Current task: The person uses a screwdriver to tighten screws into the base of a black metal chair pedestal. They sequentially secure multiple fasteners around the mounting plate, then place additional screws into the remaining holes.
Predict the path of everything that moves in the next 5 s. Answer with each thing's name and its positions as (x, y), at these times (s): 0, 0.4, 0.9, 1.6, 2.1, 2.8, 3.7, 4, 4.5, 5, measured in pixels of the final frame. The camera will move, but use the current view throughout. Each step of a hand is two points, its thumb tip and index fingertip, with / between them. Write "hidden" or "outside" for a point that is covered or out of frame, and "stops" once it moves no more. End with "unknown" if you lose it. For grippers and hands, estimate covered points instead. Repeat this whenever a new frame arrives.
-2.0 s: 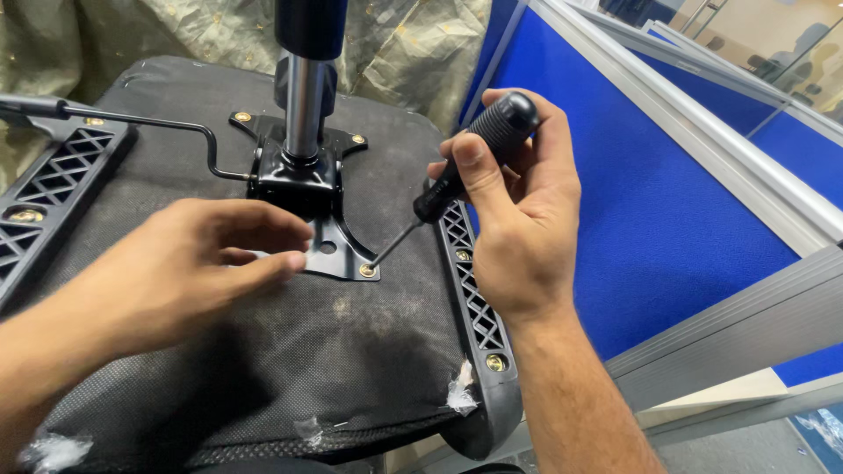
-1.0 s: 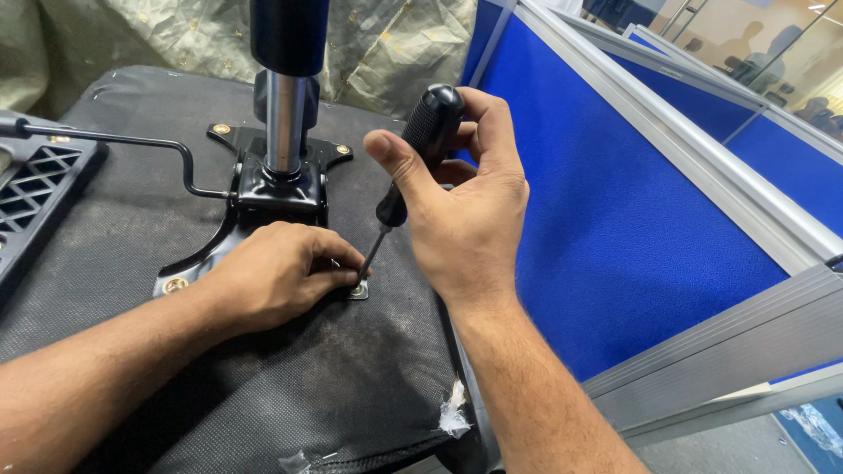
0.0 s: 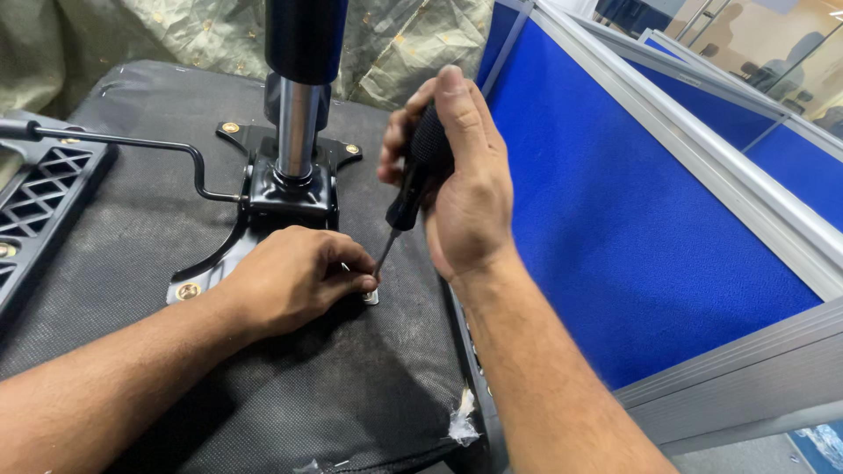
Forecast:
black-handled screwdriver: (412, 188) (406, 187) (416, 188) (388, 206) (429, 204) (443, 192) (407, 180) (395, 176) (401, 177) (414, 178)
left hand: (375, 284)/(372, 268) (381, 291)/(371, 277) (374, 296)/(367, 278) (378, 306)/(365, 285) (371, 301)/(365, 281) (380, 296)/(372, 277) (373, 295)/(366, 276) stops
right hand: (456, 75)/(413, 118) (442, 74)/(414, 97) (457, 57)/(427, 81) (438, 76)/(380, 106) (491, 88)/(454, 109) (516, 57)/(447, 141) (454, 11)/(405, 80) (436, 50)/(405, 80) (437, 61)/(406, 95) (470, 76)/(421, 100)

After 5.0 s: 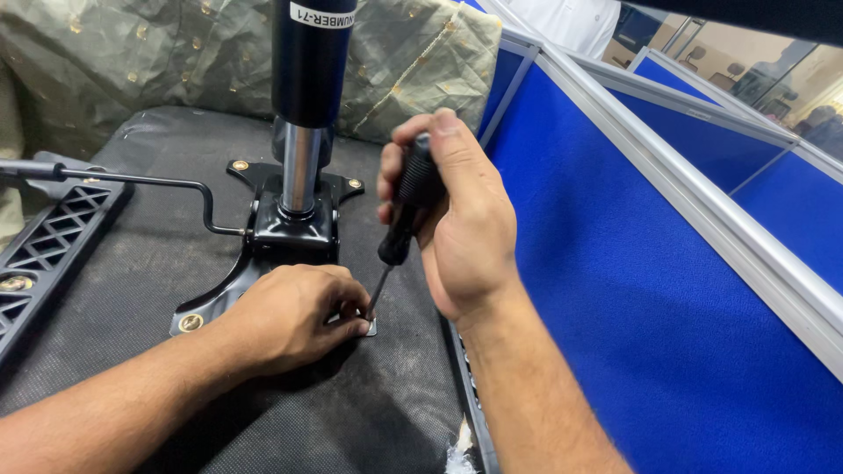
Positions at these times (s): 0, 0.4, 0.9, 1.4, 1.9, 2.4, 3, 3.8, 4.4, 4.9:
black-handled screwdriver: (404, 224) (396, 217) (408, 232) (417, 246) (422, 234) (424, 237) (422, 230) (419, 231) (429, 237) (415, 231)
right hand: (453, 134)/(410, 152) (451, 113)/(415, 141) (465, 146)/(421, 160) (459, 120)/(411, 181) (488, 133)/(434, 152) (483, 139)/(441, 163) (491, 139)/(426, 150) (499, 123)/(434, 158) (506, 118)/(445, 141) (460, 125)/(425, 158)

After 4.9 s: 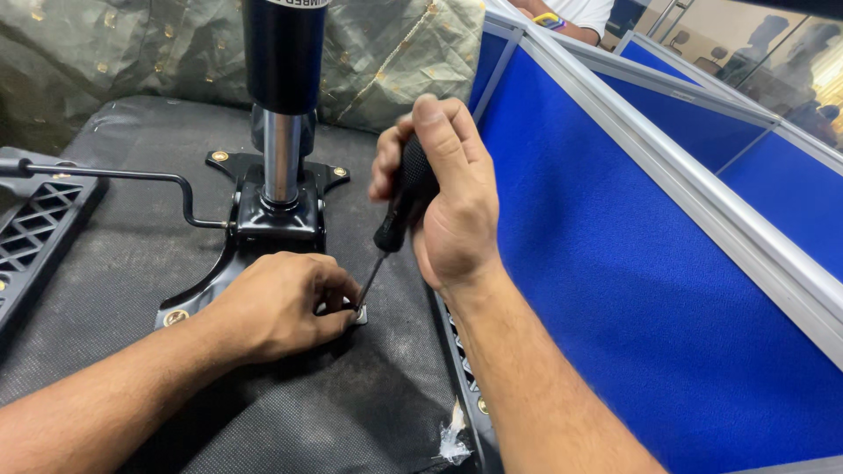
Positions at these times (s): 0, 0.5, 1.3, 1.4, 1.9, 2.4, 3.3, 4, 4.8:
black-handled screwdriver: (400, 216) (397, 209) (405, 219) (403, 215) (405, 218) (411, 223) (411, 226) (396, 210) (417, 223)
right hand: (442, 106)/(409, 142) (458, 97)/(413, 143) (475, 118)/(418, 178) (476, 112)/(418, 171) (470, 102)/(416, 118) (476, 103)/(423, 149) (460, 100)/(414, 157) (454, 100)/(412, 144) (486, 122)/(425, 167)

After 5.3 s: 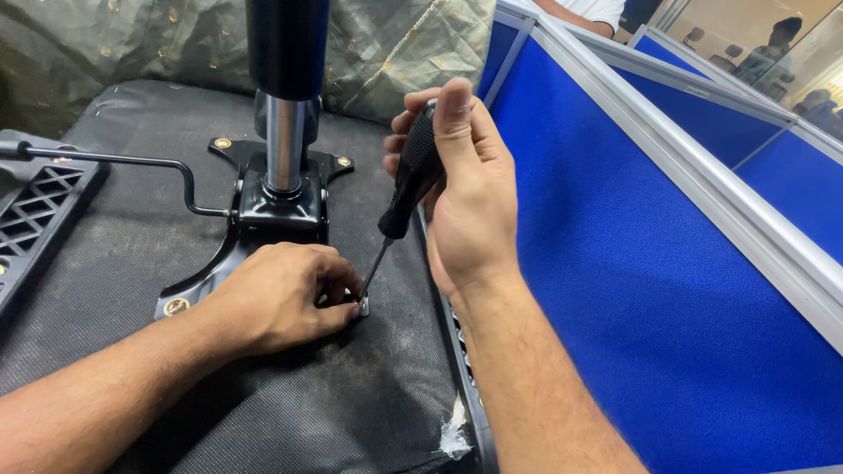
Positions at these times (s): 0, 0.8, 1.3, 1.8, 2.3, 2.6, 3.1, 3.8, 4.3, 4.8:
right hand: (473, 82)/(418, 123) (452, 87)/(407, 148) (486, 99)/(438, 133) (488, 74)/(430, 127) (476, 70)/(407, 136) (473, 63)/(429, 112) (477, 78)/(425, 135) (488, 98)/(429, 135) (485, 98)/(418, 131) (491, 78)/(413, 136)

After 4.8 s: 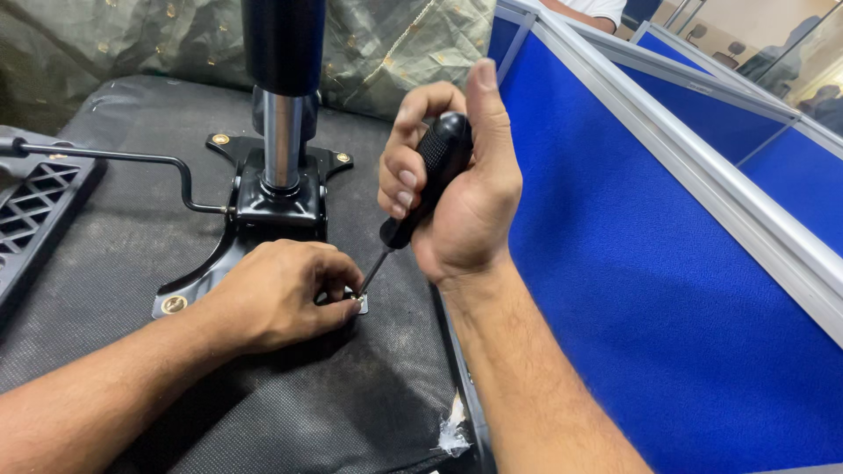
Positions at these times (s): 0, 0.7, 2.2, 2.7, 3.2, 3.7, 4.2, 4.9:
black-handled screwdriver: (411, 208) (415, 203) (423, 206) (387, 199) (411, 197) (412, 209) (404, 211) (395, 197)
right hand: (491, 70)/(411, 130) (490, 79)/(430, 116) (520, 89)/(455, 121) (437, 68)/(386, 116) (486, 87)/(432, 109) (483, 98)/(424, 160) (480, 49)/(400, 136) (452, 83)/(402, 87)

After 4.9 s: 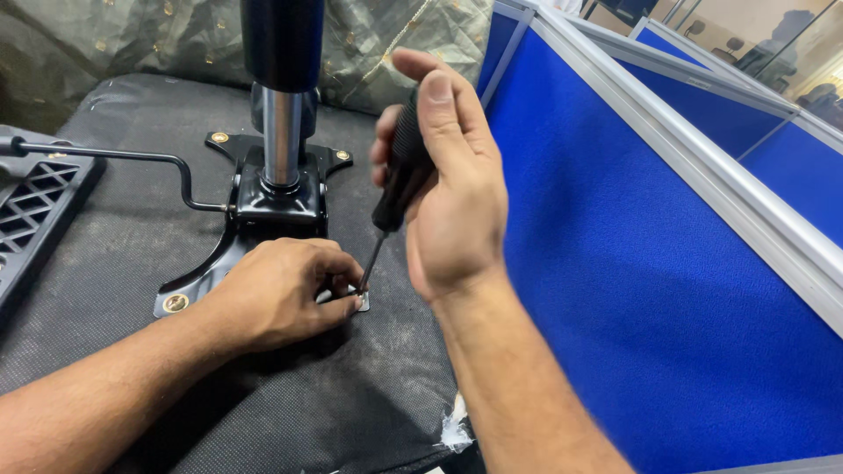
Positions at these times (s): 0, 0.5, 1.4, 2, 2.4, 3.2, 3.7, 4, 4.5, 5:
black-handled screwdriver: (396, 192) (410, 209) (401, 193) (415, 197) (414, 194) (412, 202) (411, 194) (418, 200) (425, 208) (395, 195)
left hand: (365, 307)/(358, 284) (368, 307)/(355, 286) (419, 225)/(420, 220) (425, 227)/(433, 200) (419, 231)/(423, 205) (411, 239)/(418, 219) (413, 225)/(423, 208) (419, 234)/(413, 210) (428, 242)/(414, 214) (410, 233)/(395, 200)
right hand: (454, 76)/(403, 82) (490, 81)/(409, 146) (441, 56)/(391, 92) (476, 29)/(437, 113) (487, 44)/(422, 97) (500, 20)/(424, 128) (499, 8)/(434, 108) (498, 40)/(453, 120) (500, 48)/(465, 114) (427, 37)/(400, 96)

